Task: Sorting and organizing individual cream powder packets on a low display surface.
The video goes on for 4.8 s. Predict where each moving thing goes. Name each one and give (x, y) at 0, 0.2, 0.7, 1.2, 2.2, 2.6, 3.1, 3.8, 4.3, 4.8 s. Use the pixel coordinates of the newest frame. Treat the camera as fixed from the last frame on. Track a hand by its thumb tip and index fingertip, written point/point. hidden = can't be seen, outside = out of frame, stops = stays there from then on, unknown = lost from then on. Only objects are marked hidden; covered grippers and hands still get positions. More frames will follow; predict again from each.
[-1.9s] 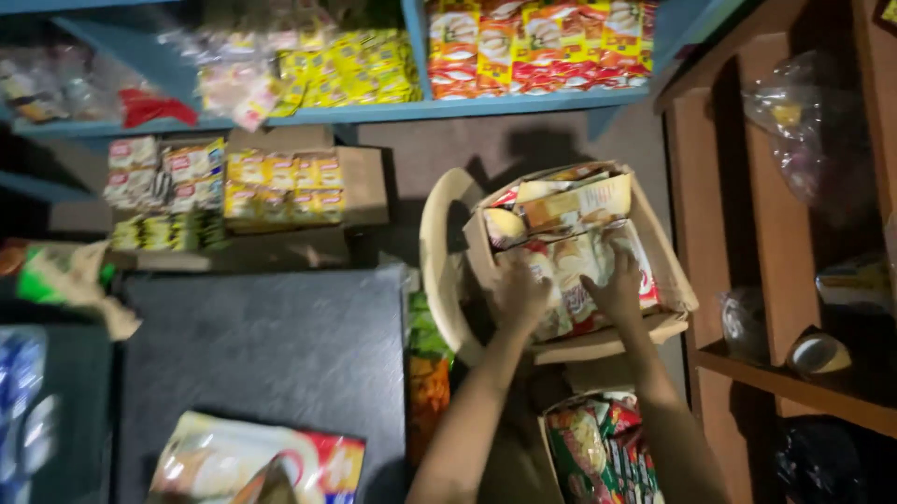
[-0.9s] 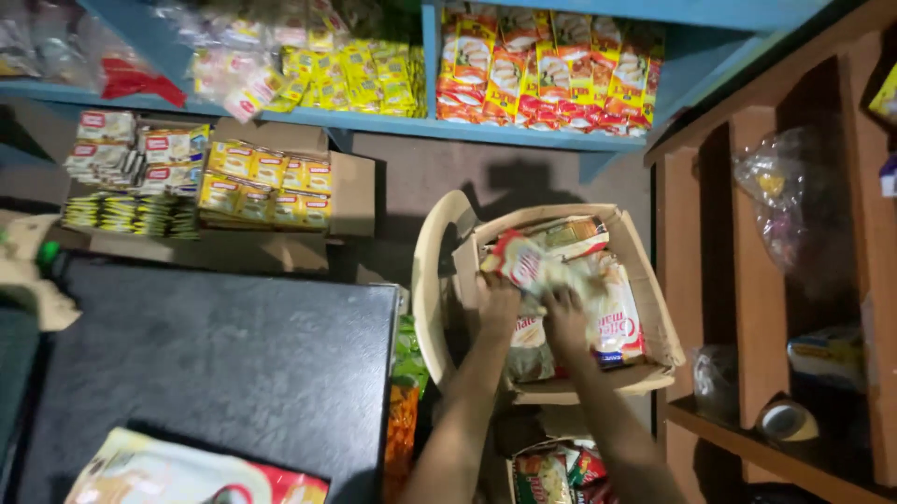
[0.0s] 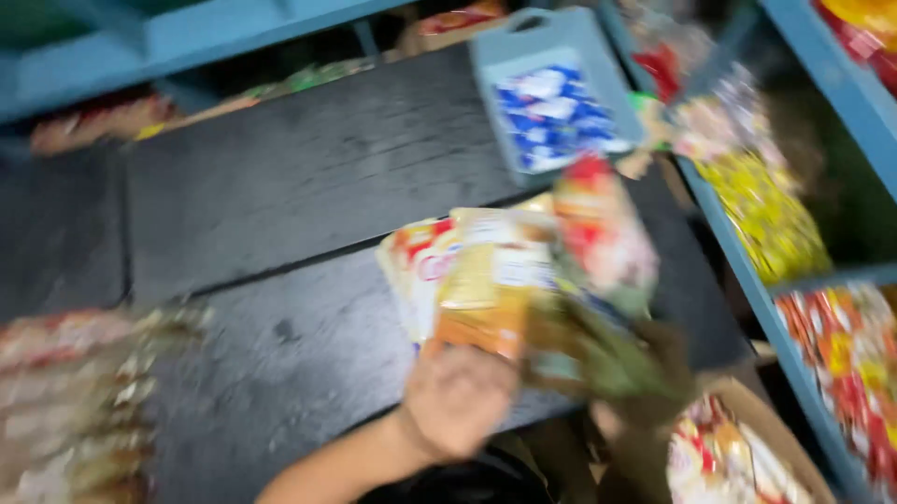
yellow-backed Coffee mate pouch: (491, 287) (366, 324) (311, 370) (273, 377) outside outside (253, 462) (172, 472) outside outside
red-topped Coffee mate pouch: (603, 235) (447, 256) (425, 253) stops
Coffee mate pouch with blue promo label: (610, 329) (477, 303) (450, 313) stops
left hand: (500, 395)/(513, 374) (391, 381)/(395, 359) (324, 405)/(289, 386) (293, 434)/(295, 423) outside outside (226, 481)/(218, 479) outside/(148, 457) outside outside
right hand: (585, 352)/(592, 294) (465, 308)/(444, 266) (396, 385)/(378, 318) (309, 430)/(298, 407) (226, 494)/(211, 489) (229, 483)/(212, 493) (313, 449)/(313, 436) (248, 443)/(235, 424) outside/(171, 490) (163, 500)/(161, 502)

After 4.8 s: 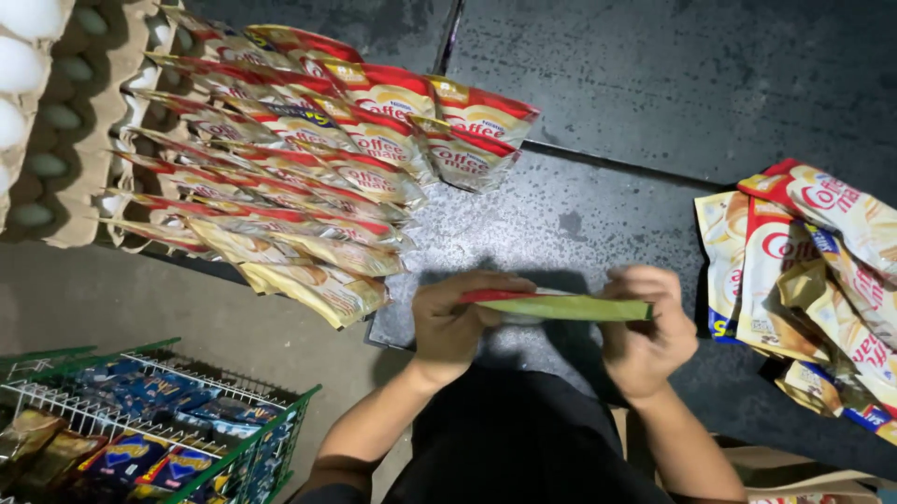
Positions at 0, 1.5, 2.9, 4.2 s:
yellow-backed Coffee mate pouch: (554, 307) (523, 257) (484, 206) (455, 180)
left hand: (500, 306)/(515, 286) (489, 246)/(494, 234) (480, 242)/(445, 205) (500, 253)/(450, 202)
right hand: (607, 300)/(618, 302) (527, 305)/(521, 276) (491, 230)/(502, 211) (485, 216)/(484, 196)

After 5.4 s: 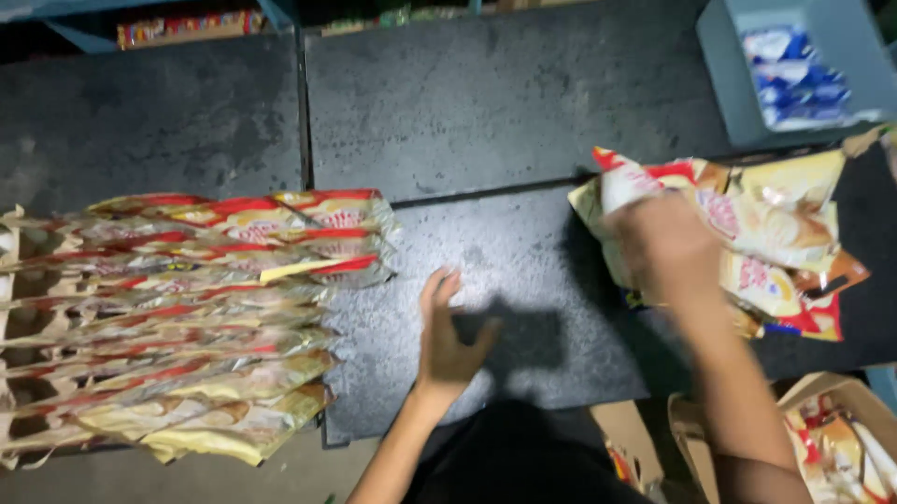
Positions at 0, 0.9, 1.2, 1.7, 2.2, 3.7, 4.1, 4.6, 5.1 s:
red-topped Coffee mate pouch: (642, 203) (450, 304) (465, 320) (458, 342) (466, 316) (426, 359) (366, 304) (337, 304) (334, 305)
left hand: (498, 325)/(458, 271) (451, 369)/(454, 338) (443, 365)/(444, 362) (419, 354)/(400, 334) (441, 332)/(432, 306) (361, 392)/(368, 381) (311, 327)/(311, 302) (288, 326)/(286, 291) (302, 331)/(305, 299)
right hand: (614, 235)/(624, 231) (491, 356)/(477, 346) (511, 355)/(513, 355) (498, 334)/(493, 305) (472, 329)/(471, 298) (452, 357)/(438, 331) (392, 323)/(390, 297) (391, 304)/(399, 299) (425, 295)/(426, 273)

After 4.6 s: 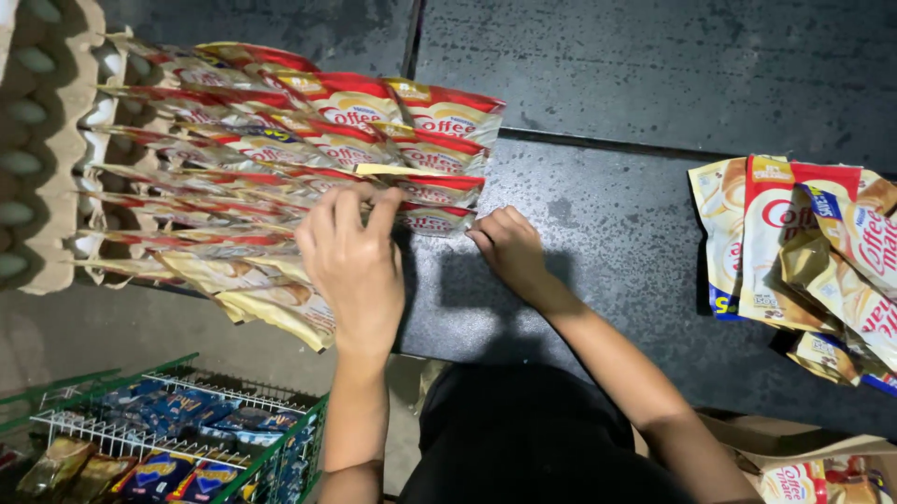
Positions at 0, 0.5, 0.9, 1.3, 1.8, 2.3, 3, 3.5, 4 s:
Coffee mate pouch with blue promo label: (855, 238) (855, 238) outside outside (572, 247) (575, 246) (561, 237) (576, 235) (600, 249)
left hand: (385, 228)/(394, 190) (397, 237)/(412, 205) (482, 261)/(499, 238) (580, 313)/(584, 267) (515, 288)/(510, 249) (522, 322)/(536, 288) (527, 284)/(532, 274) (535, 301)/(550, 284) (546, 297)/(549, 291)
right hand: (469, 235)/(479, 232) (513, 237)/(523, 214) (873, 236)/(885, 250) outside (604, 191)/(604, 186) (548, 339)/(545, 283) (596, 278)/(600, 277) (579, 302)/(581, 276) (602, 301)/(609, 282)

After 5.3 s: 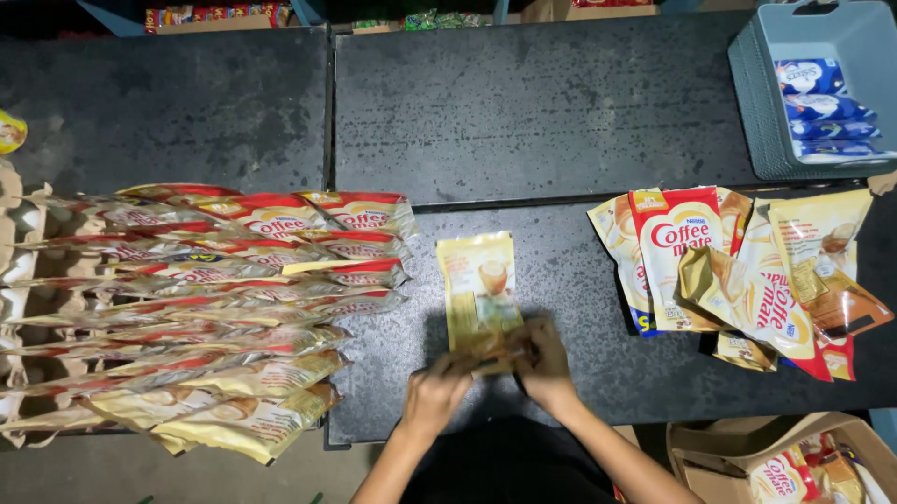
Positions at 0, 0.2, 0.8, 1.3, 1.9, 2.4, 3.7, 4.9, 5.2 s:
Coffee mate pouch with blue promo label: (481, 301) (480, 317) (456, 318) (478, 318) (459, 391) (432, 395) (313, 333) stops
Coffee mate pouch with crumpled gold base: (750, 301) (750, 301) (750, 301) (750, 301) (750, 301) (750, 301) (750, 301) (745, 282) (767, 282)
left hand: (465, 373)/(472, 358) (466, 392)/(466, 375) (476, 378)/(465, 322) (435, 369)/(434, 337) (436, 404)/(420, 375) (381, 429)/(376, 420) (299, 355)/(308, 310) (669, 241)/(673, 232) (710, 269)/(703, 263)
right hand: (518, 355)/(514, 342) (519, 379)/(516, 359) (506, 330)/(501, 336) (481, 345)/(475, 319) (478, 402)/(470, 371) (462, 401)/(460, 366) (407, 339)/(401, 296) (678, 288)/(695, 271) (733, 326)/(756, 307)

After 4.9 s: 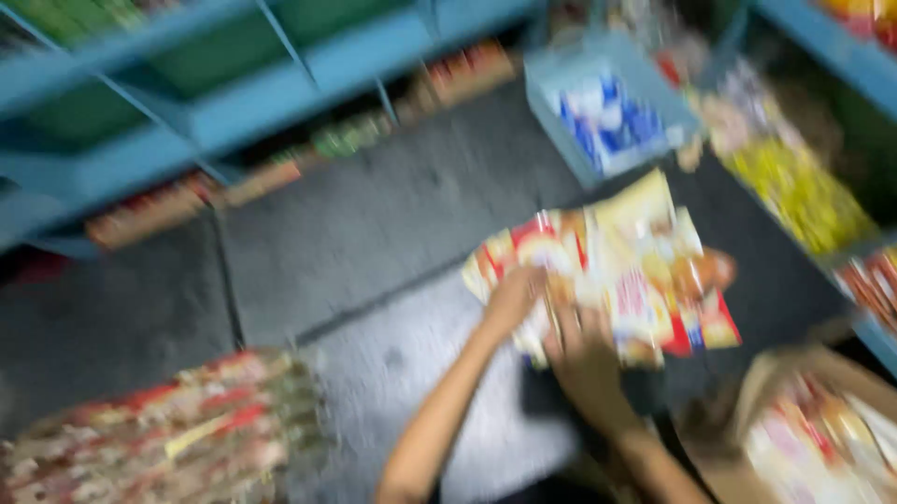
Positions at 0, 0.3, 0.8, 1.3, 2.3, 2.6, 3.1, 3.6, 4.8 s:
Coffee mate pouch with crumpled gold base: (610, 301) (594, 312) (540, 335) (526, 364) (479, 415) (483, 405) (447, 415) (448, 423) outside
left hand: (540, 284)/(542, 273) (540, 320)/(533, 315) (523, 362)/(510, 335) (506, 441)/(510, 434) (457, 395)/(453, 375) (468, 434)/(447, 392) (421, 436)/(420, 401) (434, 455)/(417, 416) outside
right hand: (547, 334)/(553, 313) (588, 361)/(592, 339) (578, 339)/(591, 347) (570, 417)/(569, 404) (498, 456)/(499, 382) (515, 411)/(518, 382) (476, 402)/(475, 386) (461, 412)/(455, 407) outside

